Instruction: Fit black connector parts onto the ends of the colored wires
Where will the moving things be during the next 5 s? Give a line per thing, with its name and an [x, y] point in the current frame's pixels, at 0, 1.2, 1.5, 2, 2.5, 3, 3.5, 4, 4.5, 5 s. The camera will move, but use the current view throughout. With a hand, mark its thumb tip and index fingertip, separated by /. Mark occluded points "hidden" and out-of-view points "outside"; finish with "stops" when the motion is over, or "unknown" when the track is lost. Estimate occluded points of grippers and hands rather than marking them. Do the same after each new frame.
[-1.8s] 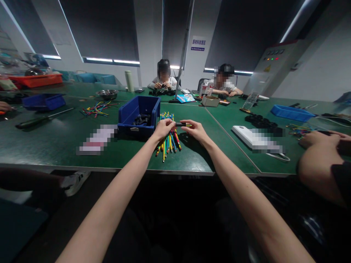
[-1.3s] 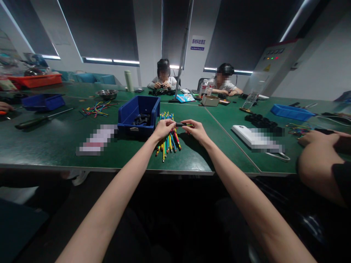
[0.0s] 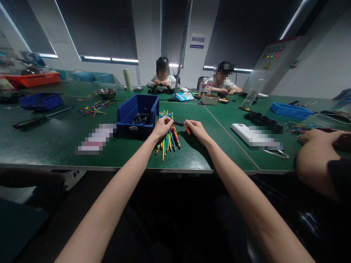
green-yellow wire with black connector: [179, 123] [183, 126] [182, 125] [185, 122] [201, 121] [217, 122] stops
left hand: [174, 122]/[173, 123] [171, 121]/[172, 120] [171, 126]/[175, 126] [171, 126]/[175, 127] [171, 125]/[175, 127] [171, 126]/[175, 127] [170, 126]/[174, 126] [169, 126]/[171, 121] [168, 127]/[173, 124] [166, 127]/[170, 121]
right hand: [184, 121]/[184, 125] [188, 128]/[191, 130] [184, 129]/[185, 128] [184, 125]/[186, 125] [204, 123]/[202, 125] [218, 124]/[218, 127] [219, 124]/[221, 126] [218, 125]/[219, 123] [201, 123]/[198, 122] [170, 127]/[174, 125]

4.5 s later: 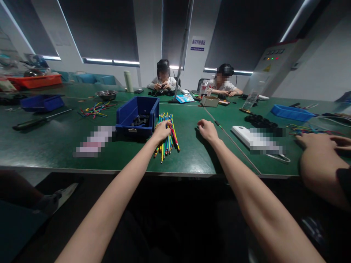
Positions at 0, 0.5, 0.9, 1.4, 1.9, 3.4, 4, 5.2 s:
left hand: [167, 129]/[172, 126] [165, 129]/[170, 123] [165, 129]/[171, 125] [165, 129]/[172, 127] [165, 129]/[172, 127] [170, 122]/[173, 125] [168, 118]/[169, 123] [169, 121]/[170, 127]
right hand: [201, 125]/[197, 124] [170, 129]/[173, 127] [173, 131]/[172, 129] [177, 129]/[178, 129] [178, 129]/[179, 130] [172, 122]/[171, 117] [169, 122]/[169, 121] [312, 177]/[304, 165]

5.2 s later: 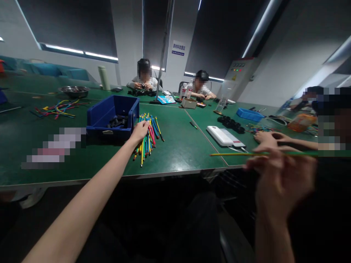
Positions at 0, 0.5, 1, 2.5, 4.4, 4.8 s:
green wire with yellow ends: [269, 154] [328, 234] [174, 138] [158, 139] hidden hidden
red wire: hidden hidden hidden [163, 127] hidden [156, 124]
left hand: [149, 122]/[151, 128] [150, 123]/[151, 129] [151, 123]/[150, 129] [126, 127]/[129, 124] [150, 121]/[151, 121] [147, 122]/[149, 122]
right hand: [259, 164]/[254, 155] [293, 209]/[294, 207] [170, 129]/[172, 134] [159, 122]/[159, 128] unknown

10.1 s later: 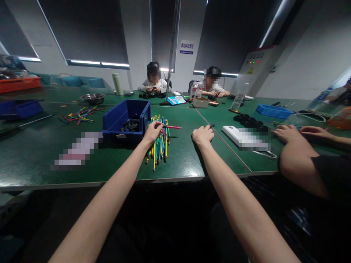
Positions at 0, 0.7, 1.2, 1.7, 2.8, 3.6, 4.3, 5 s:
red wire: [172, 127] [171, 125] [172, 127] [169, 129] [169, 128] [171, 127] [172, 127] [181, 131]
black connector sleeve: [161, 126] [165, 125] [166, 127] [166, 129] [167, 127] [169, 127] [169, 127] [180, 129]
right hand: [198, 130]/[202, 130] [176, 123]/[178, 132] [177, 125]/[177, 127] [172, 130]/[170, 131] [172, 130]/[170, 130] [171, 129]/[171, 128] [171, 129]/[172, 128] [182, 132]/[182, 130]

